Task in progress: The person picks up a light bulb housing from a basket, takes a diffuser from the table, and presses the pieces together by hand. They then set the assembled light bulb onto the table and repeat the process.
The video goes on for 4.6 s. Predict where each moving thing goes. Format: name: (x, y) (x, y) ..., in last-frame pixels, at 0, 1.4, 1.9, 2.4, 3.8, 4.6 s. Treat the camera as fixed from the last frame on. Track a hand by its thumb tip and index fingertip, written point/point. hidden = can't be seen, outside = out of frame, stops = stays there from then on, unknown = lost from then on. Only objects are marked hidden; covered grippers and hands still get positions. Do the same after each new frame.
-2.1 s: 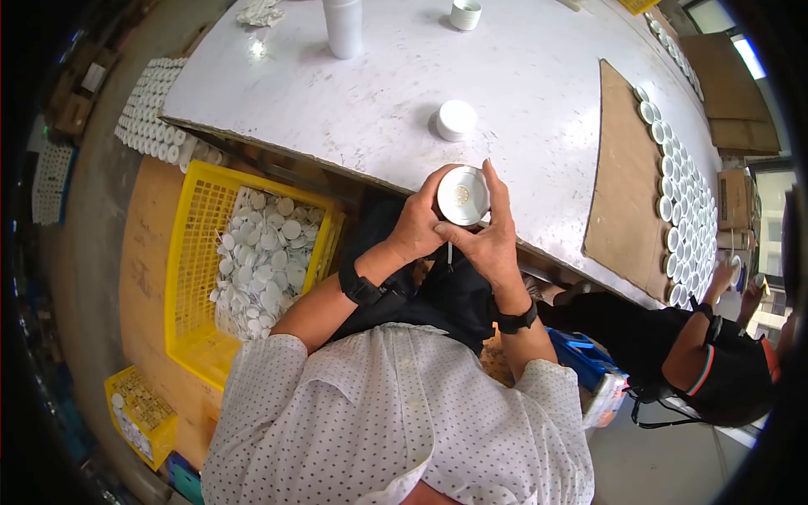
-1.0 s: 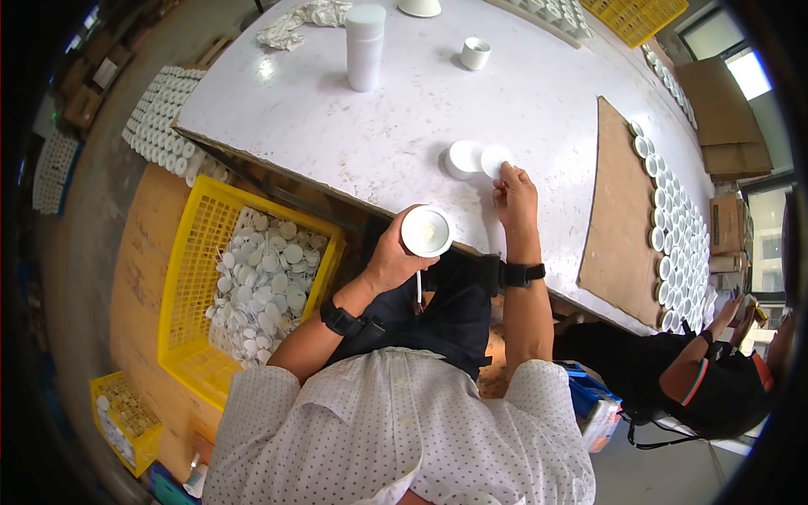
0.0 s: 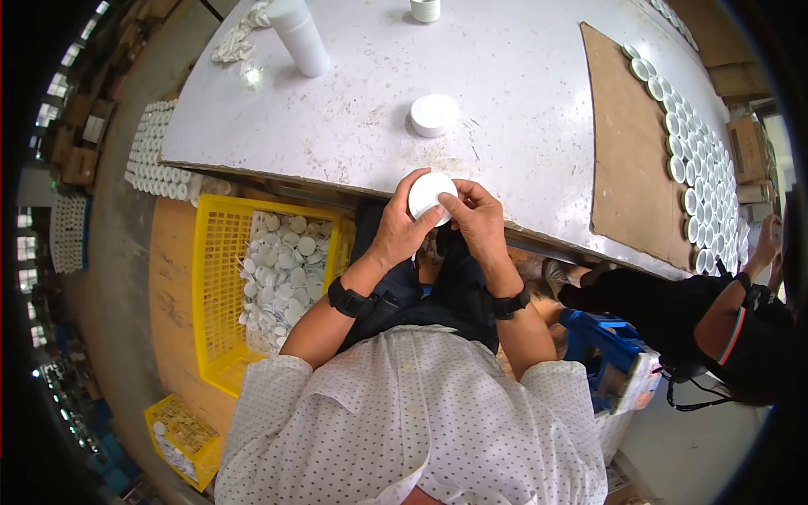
round white lamp housing with wire: hidden hidden hidden (652, 156) (411, 219) (394, 229)
white diffuser disc: (434, 111) (434, 111) (434, 111) (434, 111) (434, 111) (473, 113)
left hand: (443, 208)/(428, 172) (277, 302)/(271, 294) (321, 235)/(327, 238) (370, 235)/(372, 232) (420, 247)/(398, 194) (405, 250)/(381, 206)
right hand: (443, 195)/(446, 185) (488, 180)/(488, 182) (484, 182)/(486, 181) (629, 144)/(648, 151) (415, 249)/(415, 182) (480, 113)/(479, 120)

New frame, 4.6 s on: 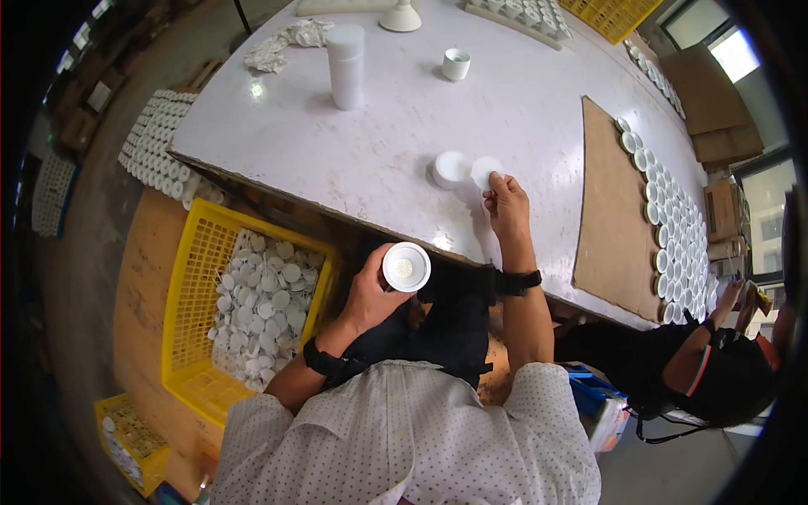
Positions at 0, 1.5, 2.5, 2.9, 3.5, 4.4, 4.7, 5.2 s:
round white lamp housing with wire: hidden hidden (630, 211) (625, 210) (603, 202) (413, 257) (407, 257) (402, 257)
white diffuser disc: (487, 173) (419, 259) hidden hidden hidden hidden hidden hidden
left hand: (413, 288)/(396, 245) (417, 266)/(414, 238) (242, 334)/(239, 333) (283, 313)/(280, 306) (363, 280)/(367, 265) (426, 272)/(412, 224) (423, 275)/(408, 226) (419, 277)/(404, 226)
right hand: (492, 174)/(490, 179) (424, 252)/(439, 257) (552, 227)/(559, 226) (616, 206)/(628, 214) (586, 209)/(613, 196) (473, 202)/(483, 186) (458, 164)/(473, 160) (470, 158)/(473, 165)

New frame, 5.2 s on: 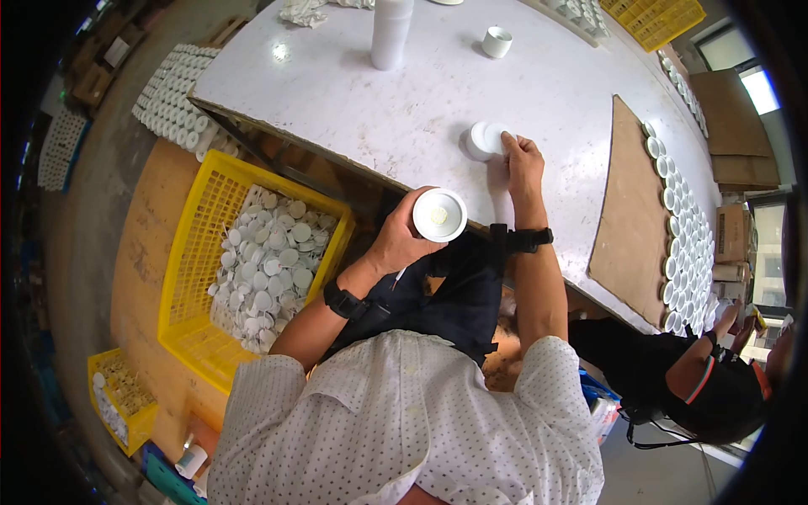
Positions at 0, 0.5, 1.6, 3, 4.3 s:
white diffuser disc: (491, 138) (503, 157) (448, 213) hidden hidden
left hand: (446, 242)/(437, 189) (446, 237)/(439, 188) (449, 218)/(447, 191) (254, 294)/(252, 292) (417, 241)/(423, 236)
right hand: (505, 133)/(506, 141) (511, 163)/(508, 168) (465, 242)/(456, 219) (521, 225)/(524, 213) (640, 223)/(658, 231)

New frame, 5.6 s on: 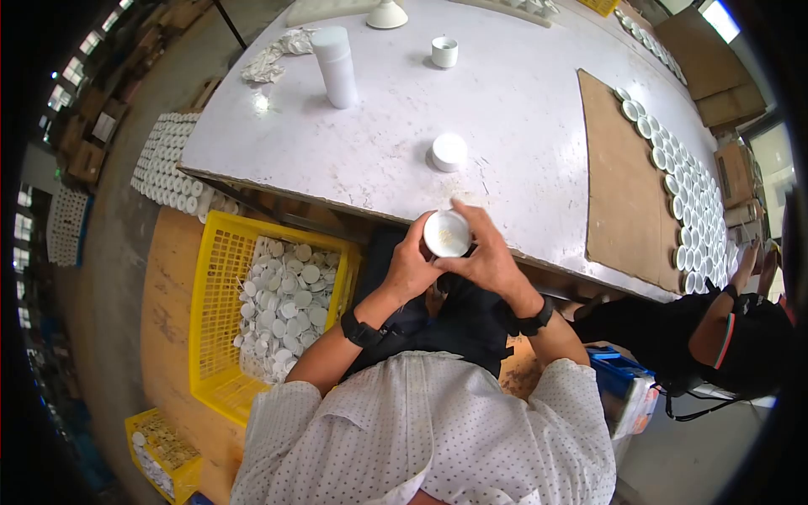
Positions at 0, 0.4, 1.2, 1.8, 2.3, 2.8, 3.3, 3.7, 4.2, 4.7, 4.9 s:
round white lamp housing with wire: (447, 235) (416, 254) (415, 260) (412, 257) (426, 233) (432, 232) (431, 234) (428, 239) (422, 241) (382, 243) (310, 266)
white diffuser disc: (449, 149) (449, 149) (453, 147) (477, 154) (478, 191) (440, 229) (432, 232) (430, 239) (422, 240) (382, 241) (310, 265)
left hand: (456, 258)/(435, 211) (428, 273)/(407, 235) (426, 278)/(409, 242) (425, 277)/(407, 240) (435, 250)/(422, 212) (439, 250)/(432, 214) (428, 238)/(428, 216) (422, 240)/(425, 219) (410, 227)/(422, 222) (378, 246)/(376, 226) (314, 275)/(302, 257)
right hand: (440, 264)/(454, 201) (454, 158)/(471, 141) (461, 146)/(465, 141) (487, 156)/(483, 159) (485, 196)/(484, 187) (458, 254)/(446, 235) (446, 259)/(435, 243) (441, 262)/(432, 247) (432, 270)/(421, 255) (473, 240)/(474, 216) (574, 178)/(595, 164)

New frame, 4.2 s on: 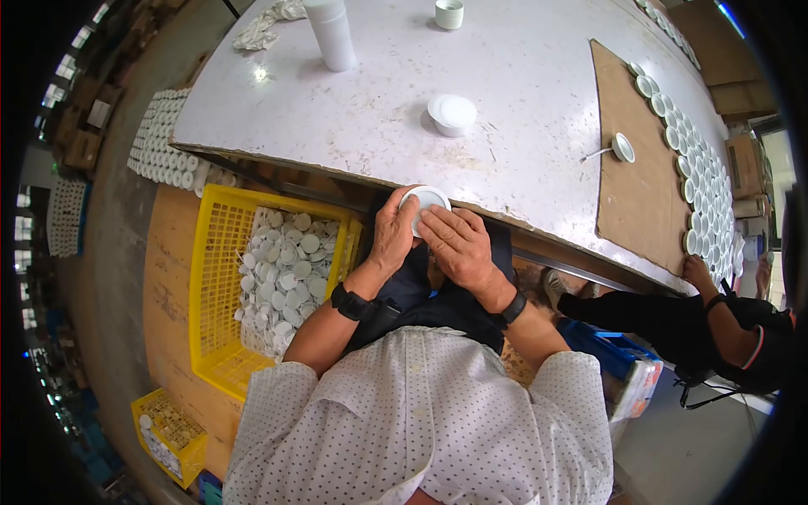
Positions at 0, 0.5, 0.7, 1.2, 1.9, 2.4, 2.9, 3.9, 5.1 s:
round white lamp housing with wire: (424, 210) (381, 212) (306, 237) hidden hidden hidden hidden hidden hidden
round white lamp housing with wire: (622, 148) (622, 148) (622, 148) (620, 145) (451, 188) (415, 214) (415, 219) (436, 203) (429, 213)
white diffuser disc: (424, 210) (381, 210) (307, 236) hidden hidden hidden hidden hidden hidden
white diffuser disc: (456, 111) (456, 111) (456, 111) (456, 111) (456, 111) (457, 112) (467, 112) (443, 200) (429, 212)
left hand: (410, 195)/(424, 189) (377, 215)/(375, 194) (311, 246)/(298, 227) (272, 315)/(261, 308) (461, 212)/(442, 161) (433, 233)/(412, 192) (431, 239)/(411, 199) (447, 226)/(430, 177) (427, 204)/(430, 189)
right hand: (434, 241)/(423, 225) (479, 210)/(480, 184) (587, 150)/(609, 136) (609, 140)/(633, 143) (439, 217)/(469, 150) (467, 112)/(484, 110) (478, 108)/(485, 117) (455, 192)/(452, 190) (438, 203)/(450, 203)

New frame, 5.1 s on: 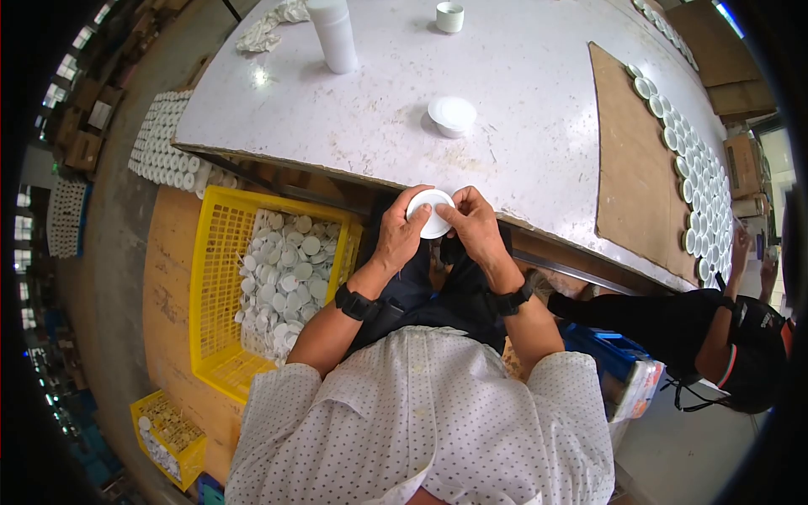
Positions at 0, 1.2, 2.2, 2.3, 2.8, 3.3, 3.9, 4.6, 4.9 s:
round white lamp housing with wire: hidden (653, 188) (448, 223) (432, 228) (408, 241) (405, 237) (434, 207) (435, 212) (432, 213)
white diffuser disc: (453, 114) (453, 114) (453, 114) (453, 114) (454, 115) (486, 124) (455, 205) (435, 211) (432, 213)
left hand: (429, 205)/(431, 189) (264, 321)/(254, 317) (451, 254)/(439, 196) (446, 257)/(430, 201) (421, 265)/(406, 222) (418, 261)/(406, 219) (444, 236)/(435, 184) (439, 220)/(430, 190) (433, 221)/(427, 190)
right hand: (439, 204)/(451, 203) (648, 183)/(665, 195) (445, 254)/(451, 191) (429, 260)/(432, 198) (462, 113)/(477, 118) (495, 126)/(491, 132) (466, 200)/(461, 203) (444, 205)/(452, 204) (441, 206)/(454, 211)

